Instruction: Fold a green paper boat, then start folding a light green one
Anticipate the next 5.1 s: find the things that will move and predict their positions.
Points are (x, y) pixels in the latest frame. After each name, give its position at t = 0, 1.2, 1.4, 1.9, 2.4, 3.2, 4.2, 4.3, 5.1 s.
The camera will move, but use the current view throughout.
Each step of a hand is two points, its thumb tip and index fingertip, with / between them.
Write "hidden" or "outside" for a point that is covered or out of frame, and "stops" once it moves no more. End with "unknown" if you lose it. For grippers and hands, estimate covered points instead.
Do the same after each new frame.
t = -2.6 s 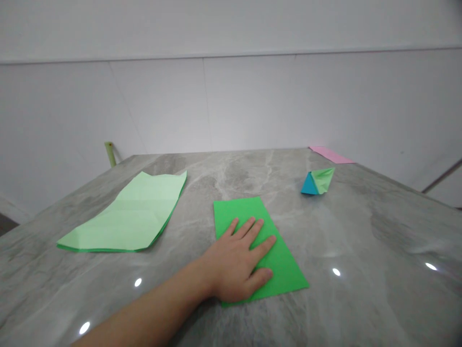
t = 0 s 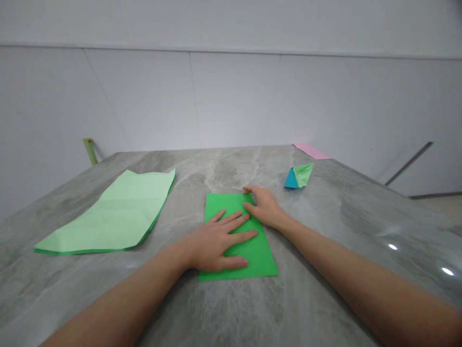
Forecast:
bright green sheet of paper: (235, 231) (234, 219) (232, 209) (231, 205) (230, 206) (226, 218) (229, 222) (229, 222) (230, 218)
left hand: (246, 268)/(257, 233) (233, 220)/(219, 192) (224, 206)/(214, 191) (217, 198)/(218, 204) (213, 204)/(215, 207) (214, 202)/(215, 199) (220, 217)/(232, 209) (223, 222)/(234, 210) (230, 230)/(222, 204)
right hand: (246, 203)/(243, 189) (246, 197)/(246, 183) (250, 189)/(251, 185) (245, 199)/(246, 201) (248, 201)/(246, 202) (253, 203)/(247, 202) (246, 229)/(228, 211) (246, 227)/(227, 209) (239, 216)/(242, 198)

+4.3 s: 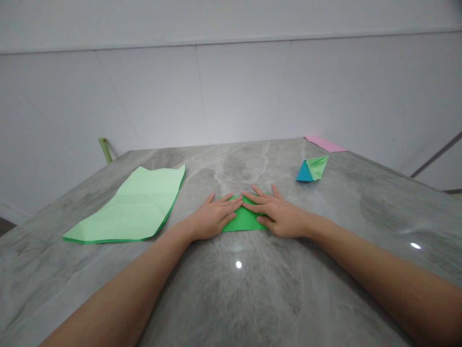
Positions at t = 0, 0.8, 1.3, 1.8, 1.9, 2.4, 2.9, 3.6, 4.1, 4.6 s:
bright green sheet of paper: (243, 214) (243, 211) (242, 210) (250, 217) (259, 221) (259, 223) (259, 224) (257, 226) (260, 225) (261, 225)
left hand: (234, 216)/(245, 204) (242, 223)/(233, 198) (244, 223)/(242, 202) (238, 219)/(234, 219) (244, 229)/(238, 232) (254, 247)/(250, 206) (241, 215)/(241, 198) (236, 210)/(238, 197) (238, 217)/(242, 209) (237, 221)/(229, 234)
right hand: (258, 221)/(238, 203) (251, 209)/(253, 192) (244, 217)/(243, 198) (264, 202)/(258, 193) (262, 199)/(261, 189) (254, 233)/(259, 181) (267, 256)/(254, 195) (241, 220)/(237, 199) (242, 218)/(239, 197) (243, 218)/(232, 205)

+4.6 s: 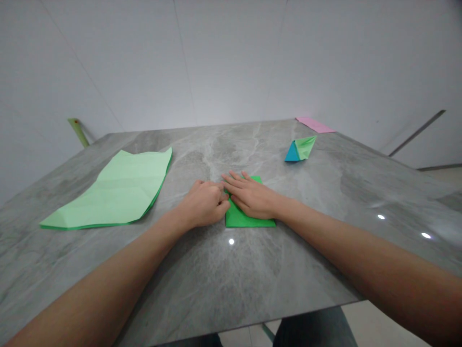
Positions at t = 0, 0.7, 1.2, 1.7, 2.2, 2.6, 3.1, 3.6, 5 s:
left hand: (226, 200)/(218, 213) (222, 222)/(209, 230) (224, 234)/(206, 242) (232, 205)/(235, 193) (226, 196)/(229, 188) (223, 192)/(224, 181) (226, 200)/(223, 184) (234, 223)/(222, 188) (236, 227)/(259, 219)
right hand: (231, 198)/(220, 186) (229, 200)/(219, 187) (229, 200)/(220, 186) (235, 196)/(230, 179) (236, 208)/(222, 192) (237, 206)/(225, 197) (238, 207)/(226, 199) (238, 207)/(226, 199) (249, 180)/(254, 179)

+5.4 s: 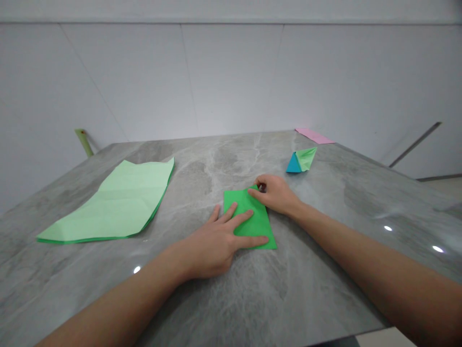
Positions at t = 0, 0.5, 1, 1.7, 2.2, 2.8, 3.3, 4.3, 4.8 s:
left hand: (227, 248)/(269, 241) (231, 244)/(265, 240) (236, 237)/(256, 229) (239, 236)/(226, 196) (240, 236)/(220, 191) (240, 239)/(223, 191) stops
right hand: (250, 191)/(257, 194) (248, 196)/(253, 199) (250, 184)/(255, 204) (241, 214)/(228, 196) (240, 225)/(223, 206) (238, 229)/(222, 211) (239, 221)/(224, 219) (233, 228)/(220, 227) (233, 230)/(220, 230)

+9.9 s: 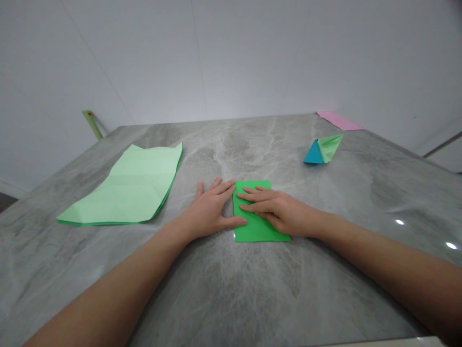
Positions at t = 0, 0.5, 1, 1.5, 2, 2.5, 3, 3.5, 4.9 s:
left hand: (246, 222)/(239, 185) (248, 230)/(234, 184) (242, 211)/(237, 181) unknown
right hand: (261, 211)/(238, 210) (259, 212)/(238, 212) (261, 213)/(236, 212) (249, 209)/(231, 198) (252, 208)/(232, 200) (253, 208)/(231, 200) (254, 209)/(230, 201) (254, 209)/(231, 204) (250, 212)/(229, 211)

